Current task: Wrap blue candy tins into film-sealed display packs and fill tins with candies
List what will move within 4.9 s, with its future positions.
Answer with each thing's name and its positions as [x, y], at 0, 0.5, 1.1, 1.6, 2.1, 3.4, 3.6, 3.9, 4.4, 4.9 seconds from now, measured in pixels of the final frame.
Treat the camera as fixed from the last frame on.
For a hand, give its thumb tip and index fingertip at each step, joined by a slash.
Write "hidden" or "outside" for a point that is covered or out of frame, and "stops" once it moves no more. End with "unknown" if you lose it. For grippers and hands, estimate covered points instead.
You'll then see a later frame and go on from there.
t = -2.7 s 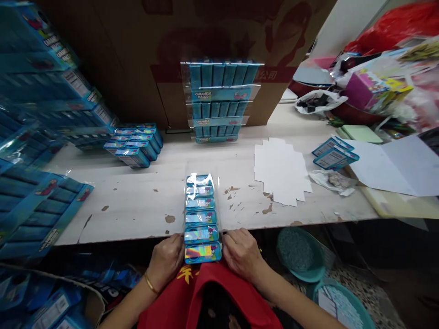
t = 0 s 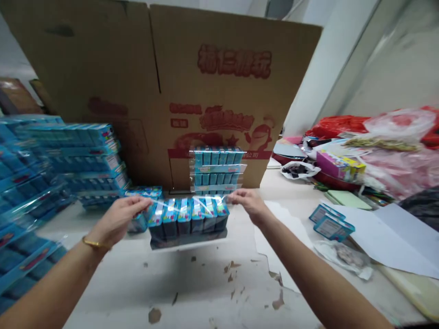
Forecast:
display tray of six blue candy tins: [189, 220] [218, 137] [223, 142] stops
clear film sleeve: [189, 216] [219, 133] [223, 141] stops
white and blue folding cardboard tray: [288, 242] [288, 242] [282, 236] [289, 219] [199, 285] [204, 285] [202, 274] [202, 271] [202, 267] [199, 262]
left hand: [154, 202]/[151, 207] [194, 114]/[194, 118] [195, 221]/[193, 215] outside/[169, 320] outside outside outside outside outside [201, 312]/[203, 314]
right hand: [227, 197]/[231, 201] [247, 116]/[250, 116] [298, 300]/[286, 259] [320, 262]/[311, 260] outside outside outside outside outside [218, 323]/[210, 309]

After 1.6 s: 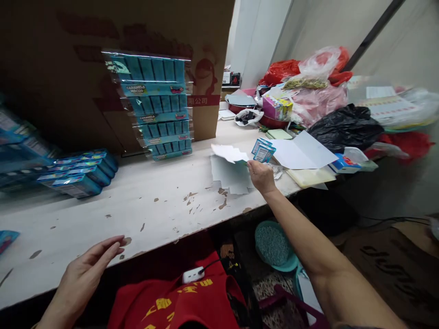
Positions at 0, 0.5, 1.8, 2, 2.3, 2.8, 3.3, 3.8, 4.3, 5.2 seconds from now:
white and blue folding cardboard tray: [230, 154] [160, 217] [164, 215] [161, 209] [161, 207] [159, 204] [157, 201] [157, 203] [149, 209] [164, 256]
left hand: [120, 245]/[124, 237] [138, 270]/[143, 245] [152, 244]/[152, 248] [157, 239]/[157, 243] [158, 240]/[157, 244] [159, 236]/[159, 242] [158, 228]/[160, 229] [162, 235]/[164, 235] [154, 226]/[158, 222] [126, 232]/[139, 219]
right hand: [242, 172]/[239, 174] [161, 266]/[153, 259] [174, 235]/[177, 237] [167, 237]/[170, 240] [167, 237]/[170, 240] [170, 239]/[160, 236] [170, 228]/[164, 223] [172, 229]/[163, 222] [163, 237]/[155, 230] [152, 225]/[142, 221]

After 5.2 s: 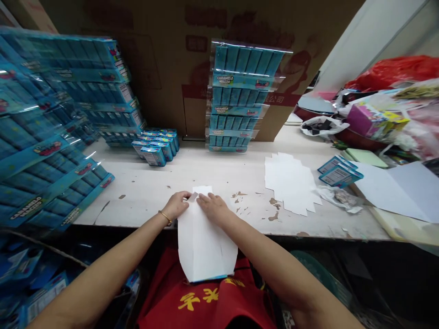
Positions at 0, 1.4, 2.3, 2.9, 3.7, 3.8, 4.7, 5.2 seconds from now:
white and blue folding cardboard tray: [206, 238] [208, 242] [205, 236] [211, 194] [213, 201] [210, 197] [209, 207] [214, 209]
left hand: [186, 204]/[195, 197] [201, 201]/[198, 201] [203, 197]/[198, 193] [202, 211]/[208, 198] [201, 193]/[199, 190] [197, 176]/[198, 175] [196, 201]/[197, 192] [198, 195]/[193, 188]
right hand: [206, 207]/[198, 199] [216, 197]/[215, 182] [213, 198]/[211, 196] [234, 192]/[237, 190] [222, 198]/[222, 189] [226, 192]/[224, 187] [234, 189]/[237, 179] [217, 192]/[226, 179]

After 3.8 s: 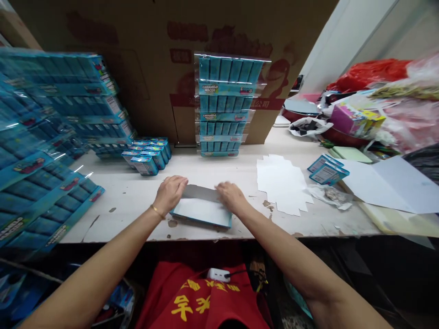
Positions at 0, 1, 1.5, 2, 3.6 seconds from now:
white and blue folding cardboard tray: [202, 207] [203, 216] [206, 218] [202, 234] [202, 234]
row of five blue candy tins: hidden hidden hidden [147, 152] [182, 191]
left hand: [188, 186]/[189, 185] [188, 212]/[189, 202] [190, 206]/[186, 198] unknown
right hand: [218, 201]/[216, 195] [225, 197]/[228, 186] [209, 201]/[218, 187] [159, 143]/[168, 138] [195, 169]/[189, 164]

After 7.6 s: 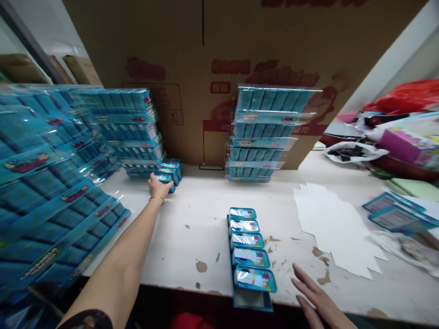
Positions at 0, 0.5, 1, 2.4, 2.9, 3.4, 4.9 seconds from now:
white and blue folding cardboard tray: [250, 294] [250, 294] [244, 292] hidden [252, 250] stops
row of five blue candy tins: [247, 245] [247, 245] [247, 245] hidden [246, 234] stops
single blue candy tin: [163, 180] outside outside hidden hidden [257, 292] [257, 292]
clear film sleeve: hidden hidden hidden hidden outside outside [275, 268]
left hand: [175, 181]/[154, 174] outside [239, 308]/[238, 291] unknown

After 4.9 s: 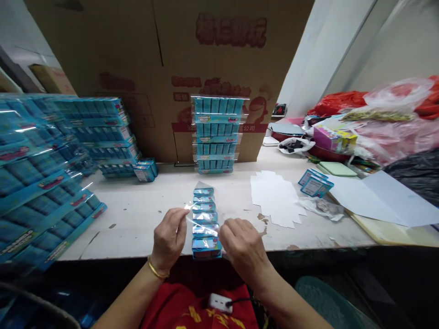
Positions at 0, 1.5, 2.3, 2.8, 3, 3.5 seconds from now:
white and blue folding cardboard tray: [206, 253] [205, 224] [204, 237] stops
row of five blue candy tins: [204, 211] [204, 212] [204, 223] stops
single blue candy tin: [206, 245] [207, 250] [204, 264] [204, 264] [204, 264] [204, 268]
clear film sleeve: [202, 208] [199, 177] [203, 187] [204, 184] [204, 180] [204, 186]
left hand: [187, 219]/[191, 212] [191, 191]/[193, 192] [193, 202]/[195, 199] [194, 195]/[193, 198] [193, 194]/[193, 198] [189, 209]/[188, 211]
right hand: [221, 227]/[224, 235] [215, 191]/[214, 192] [220, 203]/[218, 199] [219, 194]/[216, 198] [219, 196]/[216, 198] [220, 210]/[219, 211]

